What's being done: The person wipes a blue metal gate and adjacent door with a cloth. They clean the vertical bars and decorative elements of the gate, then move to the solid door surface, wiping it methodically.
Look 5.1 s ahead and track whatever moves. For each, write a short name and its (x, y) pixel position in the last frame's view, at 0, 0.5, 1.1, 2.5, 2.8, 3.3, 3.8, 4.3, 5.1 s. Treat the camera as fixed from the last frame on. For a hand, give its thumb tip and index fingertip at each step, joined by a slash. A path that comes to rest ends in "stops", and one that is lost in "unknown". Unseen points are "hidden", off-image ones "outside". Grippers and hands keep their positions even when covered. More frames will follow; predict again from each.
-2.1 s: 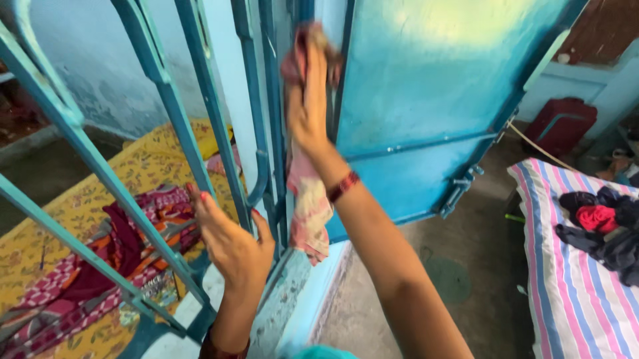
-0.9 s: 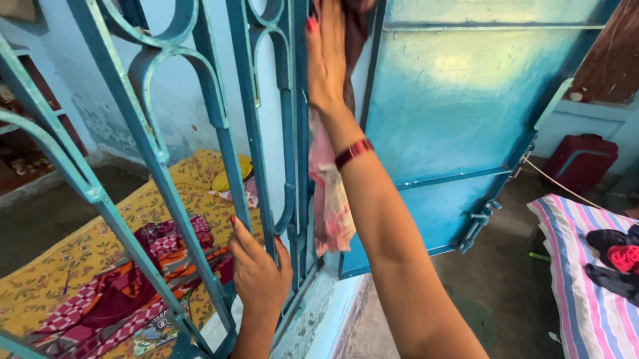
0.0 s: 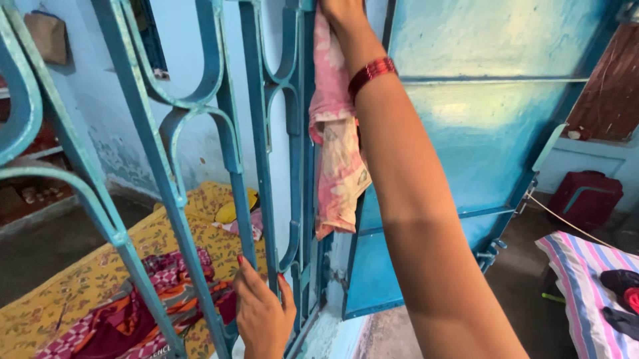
pink and cream cleaning cloth: (335, 130) (332, 151) (331, 132) (321, 329) (318, 319) (318, 306) (317, 318) (329, 240) (329, 207)
left hand: (279, 274)/(239, 255) (279, 267)/(240, 248) (279, 263)/(240, 251) (262, 259)/(257, 244) (263, 262)/(259, 248) (262, 264)/(258, 248) (260, 263)/(258, 251) (262, 266)/(258, 250) (260, 269)/(255, 255)
right hand: (328, 23)/outside (324, 26)/outside (304, 85)/(305, 65) (318, 275)/(324, 268) (314, 288)/(320, 264) (316, 260)/(324, 236) (311, 270)/(308, 258) (318, 196)/(316, 181) (310, 136)/(318, 123)

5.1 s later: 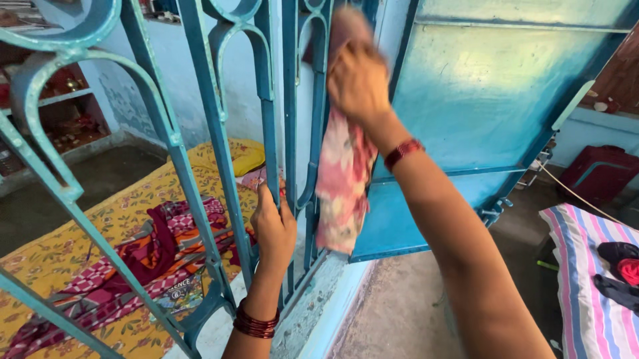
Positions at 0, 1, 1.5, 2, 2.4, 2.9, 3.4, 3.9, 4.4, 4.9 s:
pink and cream cleaning cloth: (344, 150) (333, 212) (329, 181) (323, 224) (319, 223) (318, 240) (319, 242) (319, 253) (322, 265) (325, 265)
right hand: (331, 78)/(339, 66) (328, 172)/(331, 168) (329, 85)/(343, 56) (323, 144)/(336, 119) (324, 146)/(333, 124) (327, 184)/(332, 162) (325, 196)/(338, 175) (322, 217)/(338, 198) (309, 247)/(322, 233) (304, 258)/(310, 245)

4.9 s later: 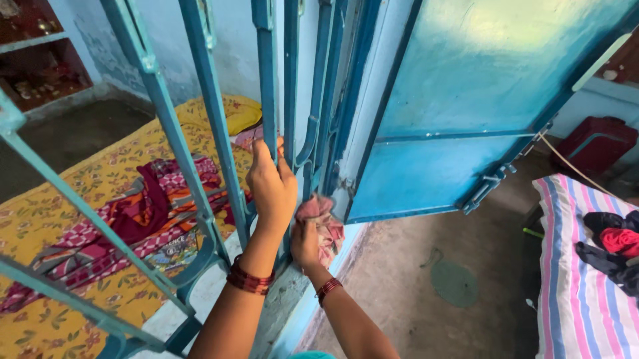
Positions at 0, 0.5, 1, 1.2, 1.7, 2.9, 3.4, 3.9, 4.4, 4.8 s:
pink and cream cleaning cloth: (321, 227) (321, 238) (316, 238) (320, 244) (315, 222) (320, 234) (312, 251) (314, 246) (315, 235) (314, 236)
left hand: (278, 156)/(276, 140) (276, 158)/(273, 143) (277, 158)/(274, 143) (278, 156)/(274, 143) (278, 157)/(274, 143) (279, 160)/(275, 142) (279, 157)/(275, 145) (280, 158)/(268, 148) (282, 159)/(271, 153) (282, 162)/(265, 144)
right hand: (300, 220)/(306, 207) (308, 219)/(307, 211) (320, 216)/(320, 201) (312, 234)/(309, 223) (318, 196)/(312, 185) (323, 204)/(310, 193) (312, 223)/(304, 216) (288, 227)/(287, 210) (303, 206)/(292, 192) (317, 210)/(319, 196)

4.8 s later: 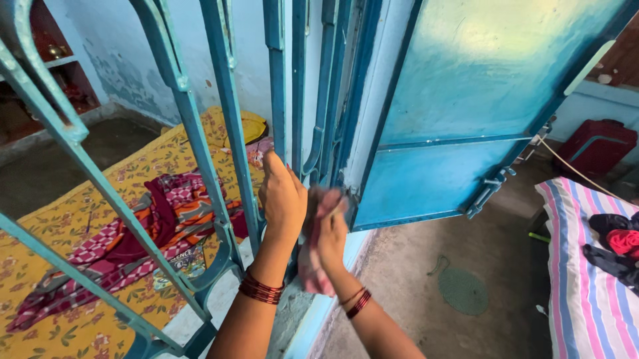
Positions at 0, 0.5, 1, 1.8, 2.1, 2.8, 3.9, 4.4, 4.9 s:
pink and cream cleaning cloth: (319, 241) (324, 218) (324, 218) (334, 189) (361, 89) (343, 165) (305, 175) (305, 224) (316, 167)
left hand: (289, 168)/(273, 151) (289, 170)/(274, 150) (290, 167)/(275, 147) (290, 168)/(274, 148) (289, 167)/(274, 147) (290, 167)/(277, 150) (275, 159)/(273, 134) (276, 156)/(273, 139) (281, 164)/(270, 143)
right hand: (323, 216)/(324, 202) (326, 175)/(311, 157) (310, 172)/(305, 157) (340, 146)/(317, 143) (357, 15)/(341, 4) (339, 122)/(322, 112) (290, 69)/(322, 0) (300, 169)/(299, 157) (298, 91)/(297, 72)

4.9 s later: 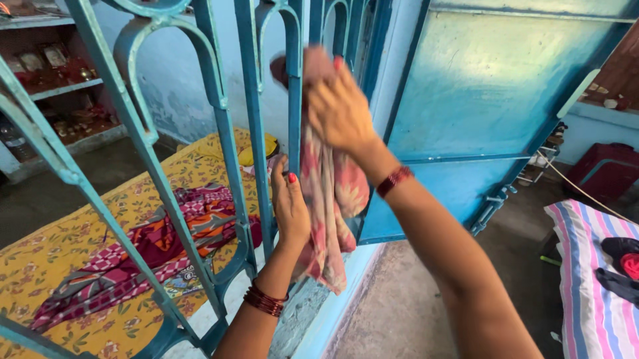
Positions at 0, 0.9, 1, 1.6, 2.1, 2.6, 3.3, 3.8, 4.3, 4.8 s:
pink and cream cleaning cloth: (326, 179) (323, 258) (320, 262) (318, 275) (322, 279) (306, 266) (320, 269) (328, 280) (322, 270) (323, 278)
left hand: (294, 176)/(284, 157) (297, 291)/(292, 270) (294, 291)/(289, 269) (283, 315)/(279, 294) (300, 313)/(288, 291) (286, 319)/(279, 301) (294, 318)/(290, 295) (311, 284)/(308, 264) (300, 261)/(291, 243) (303, 232)/(282, 217)
right hand: (310, 111)/(310, 95) (297, 260)/(306, 238) (290, 275)/(298, 247) (299, 296)/(298, 283) (322, 296)/(323, 274) (282, 252)/(289, 218) (303, 254)/(299, 242) (335, 274)/(322, 264) (378, 322)/(363, 321) (398, 330)/(385, 329)

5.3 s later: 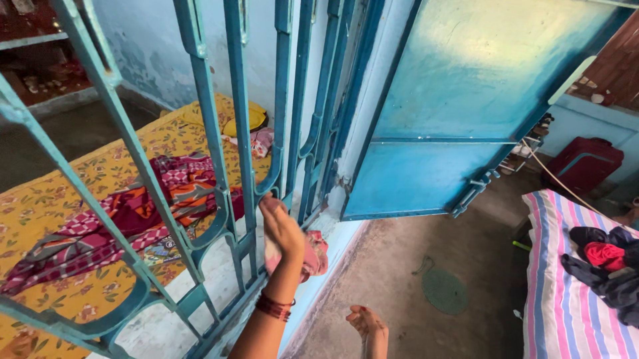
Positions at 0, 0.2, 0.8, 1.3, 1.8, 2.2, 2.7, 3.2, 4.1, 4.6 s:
pink and cream cleaning cloth: (300, 249) (294, 248) (291, 255) (293, 251) (295, 265) (295, 273) (339, 325) (287, 312) (304, 275) (304, 265)
left hand: (273, 205)/(272, 196) (289, 218)/(266, 205) (289, 233)/(264, 218) (288, 229)/(266, 211) (271, 267)/(271, 253) (300, 311)/(309, 298) (237, 309)/(225, 287) (248, 281)/(233, 265) (246, 280)/(225, 266) (245, 281)/(224, 269)
right hand: (366, 310)/(355, 309) (366, 311)/(354, 310) (349, 314)/(337, 314) (347, 314)/(334, 314) (344, 313)/(332, 313) (308, 321)/(310, 295) (390, 330)/(387, 318) (302, 263)/(316, 238) (300, 235)/(318, 216) (268, 286)/(272, 267)

